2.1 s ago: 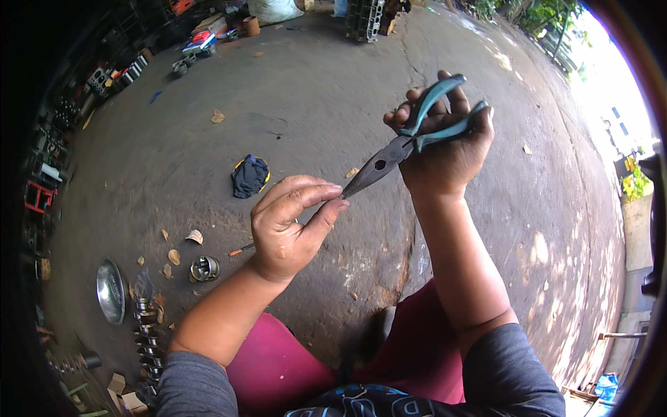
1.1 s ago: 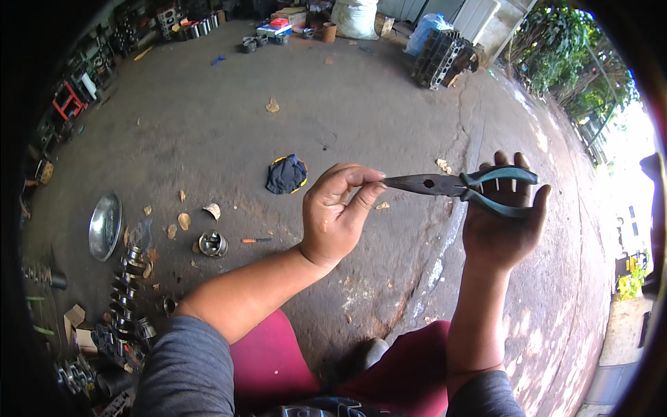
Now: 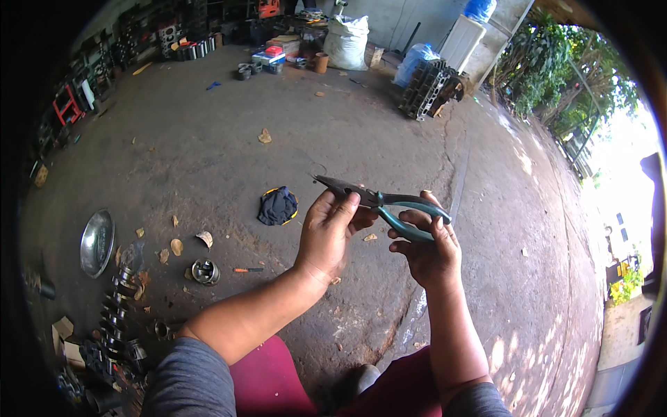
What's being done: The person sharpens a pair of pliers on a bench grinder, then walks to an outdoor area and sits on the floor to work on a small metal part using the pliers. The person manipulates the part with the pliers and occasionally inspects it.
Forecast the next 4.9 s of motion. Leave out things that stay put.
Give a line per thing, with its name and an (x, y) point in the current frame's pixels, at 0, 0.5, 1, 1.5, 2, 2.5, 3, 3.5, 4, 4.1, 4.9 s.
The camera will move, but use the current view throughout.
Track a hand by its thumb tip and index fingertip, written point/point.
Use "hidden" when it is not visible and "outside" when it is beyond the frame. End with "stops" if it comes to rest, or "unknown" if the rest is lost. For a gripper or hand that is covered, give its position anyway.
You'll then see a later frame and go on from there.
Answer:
long-nose pliers with teal handles: (373, 200) (387, 238) (445, 350) (425, 348) (418, 348) (451, 328) (461, 329) (450, 319) (451, 320) (452, 321) (483, 333)
left hand: (353, 195)/(360, 195) (378, 224)/(388, 211) (327, 269)/(342, 250) (309, 274)/(320, 256) (313, 271)/(320, 253) (313, 275)/(325, 257) (318, 281)/(331, 260) (377, 273)/(385, 262) (463, 313)/(472, 298) (464, 314)/(472, 298) (293, 273)/(292, 272)
right hand: (441, 220)/(422, 194) (388, 264)/(378, 263) (435, 356)/(434, 360) (413, 352)/(421, 345) (407, 354)/(406, 354) (433, 347)/(424, 335) (443, 356)/(429, 338) (440, 341)/(429, 327) (425, 335)/(440, 312) (427, 334)/(443, 312) (451, 344)/(461, 335)

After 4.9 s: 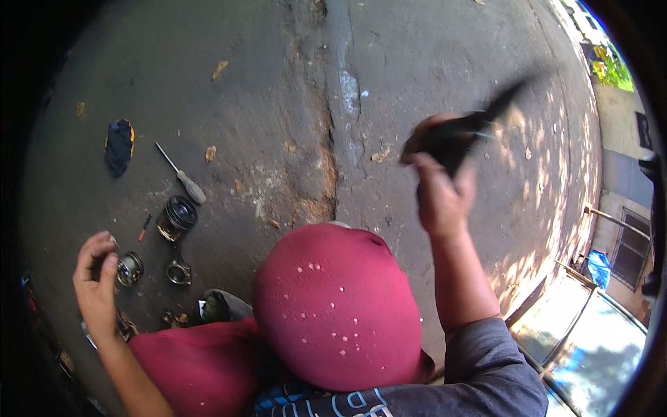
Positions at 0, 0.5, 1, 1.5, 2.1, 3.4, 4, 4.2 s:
long-nose pliers with teal handles: (474, 123) (448, 181) (366, 192) (366, 120) (343, 122) (349, 192) (465, 150) (367, 185)
left hand: (108, 254)/(111, 250) (103, 236)/(107, 226) (102, 244)/(105, 230) (136, 251)/(129, 232) (149, 261)/(143, 240) (151, 252)/(129, 190) (178, 275)/(165, 226) (173, 273)/(162, 227)
right hand: (416, 164)/(430, 134) (399, 180)/(407, 167) (359, 204)/(362, 209) (371, 199)/(324, 188) (358, 213)/(302, 186) (339, 212)/(349, 210) (389, 187)/(395, 176) (360, 196)/(363, 199)

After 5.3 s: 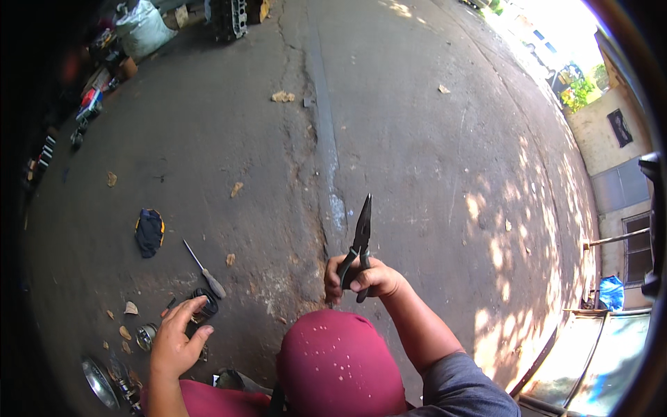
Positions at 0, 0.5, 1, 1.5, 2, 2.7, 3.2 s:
long-nose pliers with teal handles: (360, 246) (314, 274) (290, 290) (296, 264) (326, 265) (270, 293) (261, 297)
left hand: (209, 330)/(202, 301) (248, 274)/(248, 251) (278, 267)/(272, 245) (252, 283)/(247, 262) (254, 310)/(245, 302) (234, 285)/(221, 263) (231, 266)/(223, 252)
right hand: (358, 288)/(339, 283) (323, 337)/(300, 328) (289, 334)/(280, 318) (287, 270)/(303, 232) (316, 231)/(361, 215) (270, 322)/(277, 294) (288, 337)/(269, 336)

